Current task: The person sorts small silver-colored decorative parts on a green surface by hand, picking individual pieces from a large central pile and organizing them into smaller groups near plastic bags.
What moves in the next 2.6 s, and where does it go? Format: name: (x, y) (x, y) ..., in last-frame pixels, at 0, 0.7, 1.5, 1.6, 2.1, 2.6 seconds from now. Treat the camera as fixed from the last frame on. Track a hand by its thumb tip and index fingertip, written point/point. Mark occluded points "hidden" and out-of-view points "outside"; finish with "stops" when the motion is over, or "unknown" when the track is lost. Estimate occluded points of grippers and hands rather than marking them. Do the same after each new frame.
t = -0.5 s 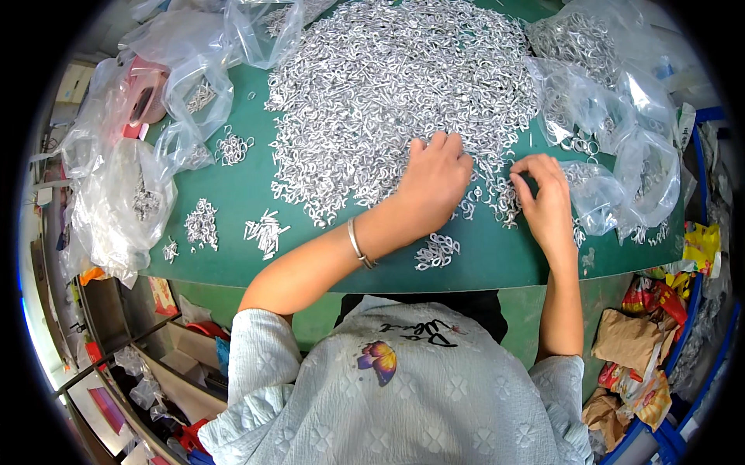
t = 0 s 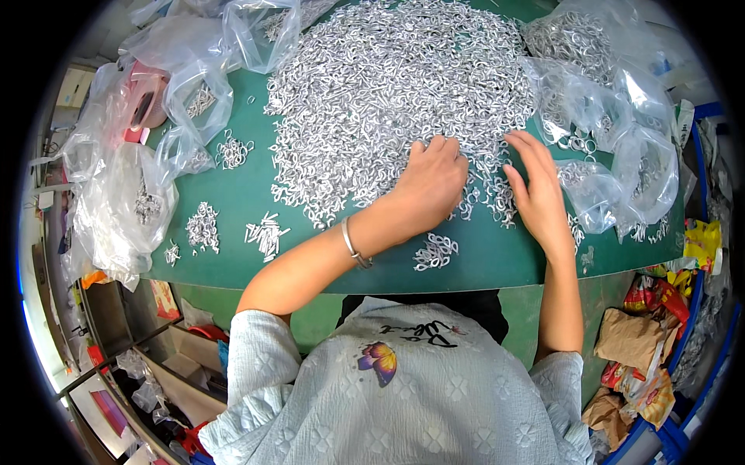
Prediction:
left hand: (452, 186)/(455, 180) (433, 166)/(444, 155) (466, 168)/(465, 156) (465, 166)/(466, 156) (463, 160)/(461, 156) (461, 141)/(467, 137)
right hand: (509, 166)/(509, 138) (508, 204)/(506, 194) (495, 168)/(495, 161) (498, 168)/(496, 162) (509, 185)/(504, 175) (514, 177)/(513, 167)

